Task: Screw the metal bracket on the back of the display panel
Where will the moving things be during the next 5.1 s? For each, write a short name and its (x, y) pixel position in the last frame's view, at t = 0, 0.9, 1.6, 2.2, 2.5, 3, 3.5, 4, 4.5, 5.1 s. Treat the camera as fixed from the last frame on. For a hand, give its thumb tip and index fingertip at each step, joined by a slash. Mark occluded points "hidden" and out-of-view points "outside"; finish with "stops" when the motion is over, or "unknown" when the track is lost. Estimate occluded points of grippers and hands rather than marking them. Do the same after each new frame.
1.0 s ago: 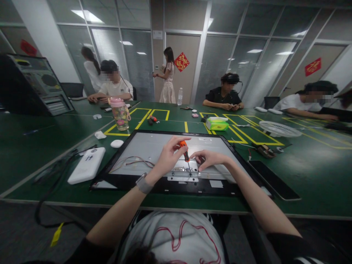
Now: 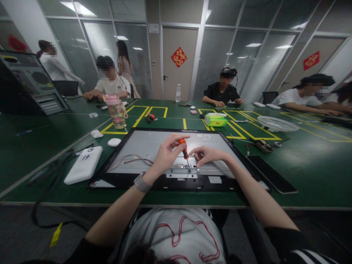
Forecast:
orange and black screwdriver: (185, 153) (179, 146) (174, 149) (173, 150) (174, 151) (169, 155) (166, 152) (165, 154) (166, 155) (164, 152)
left hand: (186, 145)/(189, 138) (177, 137)/(175, 126) (181, 142)/(176, 133) (178, 140)/(177, 135) (179, 144)/(178, 136) (171, 148)/(168, 142) (161, 141)/(167, 139) (159, 142)/(166, 140) (166, 143)/(168, 140) (155, 141)/(161, 132)

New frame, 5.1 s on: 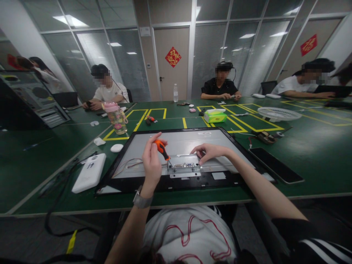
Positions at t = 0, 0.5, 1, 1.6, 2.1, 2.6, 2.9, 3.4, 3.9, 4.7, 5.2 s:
left hand: (155, 143)/(160, 134) (158, 144)/(163, 138) (159, 144)/(165, 138) (156, 142)/(162, 134) (155, 142)/(159, 133) (158, 144)/(160, 132) (165, 144)/(164, 136) (166, 144)/(164, 136) (159, 143)/(159, 133) (165, 144)/(164, 137) (161, 143)/(164, 137)

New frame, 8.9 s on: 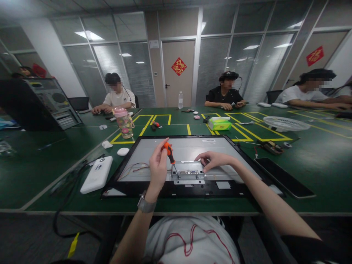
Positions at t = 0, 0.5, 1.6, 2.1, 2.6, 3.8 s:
orange and black screwdriver: (171, 157) (171, 158) (170, 159) (174, 159) (172, 160) (189, 162)
left hand: (167, 148)/(168, 140) (172, 151)/(170, 144) (170, 151)/(169, 143) (172, 154)/(172, 142) (172, 158)/(171, 144) (188, 161)/(187, 149)

